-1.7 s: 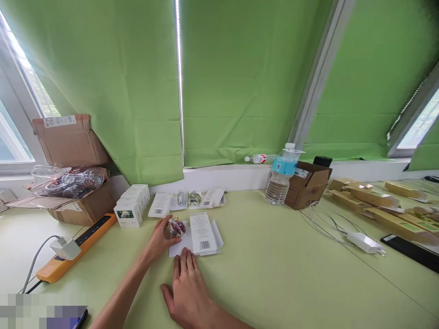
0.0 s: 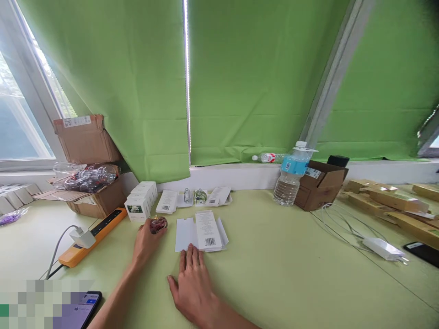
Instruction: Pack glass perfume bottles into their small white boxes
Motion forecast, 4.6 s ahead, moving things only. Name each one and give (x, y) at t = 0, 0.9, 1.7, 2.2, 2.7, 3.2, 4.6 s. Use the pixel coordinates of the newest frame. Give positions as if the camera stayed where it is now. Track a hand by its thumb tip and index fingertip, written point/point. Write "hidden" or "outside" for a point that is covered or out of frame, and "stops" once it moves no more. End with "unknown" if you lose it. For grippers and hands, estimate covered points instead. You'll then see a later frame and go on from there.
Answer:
small white box with red rose picture: (207, 229) (207, 229) (206, 225) (206, 229) (199, 232) (195, 234) (199, 246)
left hand: (165, 227)/(157, 224) (168, 223)/(166, 216) (184, 245)/(189, 234) (197, 247)/(197, 230) (190, 232)/(190, 229) (189, 237)/(191, 229) (184, 228)/(199, 231)
right hand: (170, 276)/(183, 251) (170, 276)/(182, 251) (198, 240)/(195, 232) (212, 241)/(213, 227) (209, 244)/(207, 231) (210, 243)/(208, 229) (209, 241)/(205, 258)

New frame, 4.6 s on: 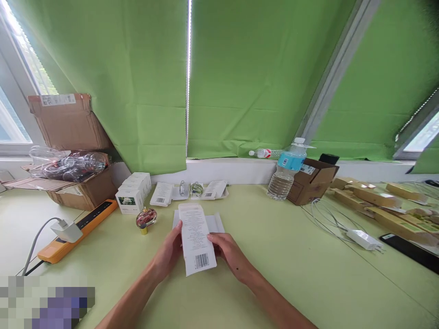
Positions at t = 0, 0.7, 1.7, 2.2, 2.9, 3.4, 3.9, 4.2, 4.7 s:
small white box with red rose picture: (196, 239) (189, 239) (193, 232) (195, 227) stops
left hand: (182, 220)/(197, 224) (184, 225)/(193, 226) (178, 219)/(192, 220) (190, 225)/(192, 220) (189, 226)/(183, 210) (189, 226)/(190, 214) stops
right hand: (209, 234)/(203, 251) (202, 240)/(197, 243) (197, 255)/(193, 231) (201, 245)/(208, 217) (209, 234)/(210, 214) (209, 235)/(204, 224) (206, 248)/(203, 223) (206, 248)/(202, 224) (206, 244)/(202, 224)

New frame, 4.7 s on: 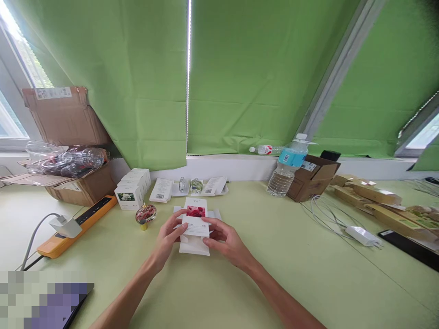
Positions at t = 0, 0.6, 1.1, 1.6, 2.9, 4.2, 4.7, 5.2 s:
left hand: (188, 222)/(189, 211) (190, 224)/(191, 212) (187, 222)/(189, 212) (190, 225)/(190, 212) (194, 230)/(192, 213) stops

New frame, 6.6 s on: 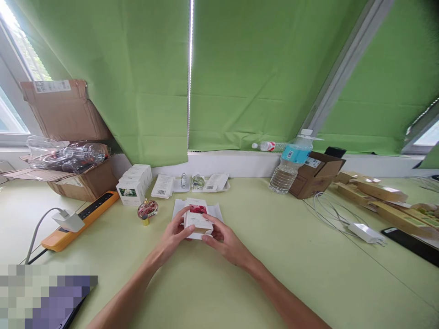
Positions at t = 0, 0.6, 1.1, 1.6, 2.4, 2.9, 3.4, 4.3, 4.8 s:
left hand: (195, 224)/(192, 207) (197, 229)/(193, 207) (197, 228)/(193, 208) (197, 228)/(193, 208) (196, 229)/(195, 209) (196, 229)/(195, 210) (196, 228)/(195, 209) (198, 234)/(195, 208) (197, 234)/(194, 208)

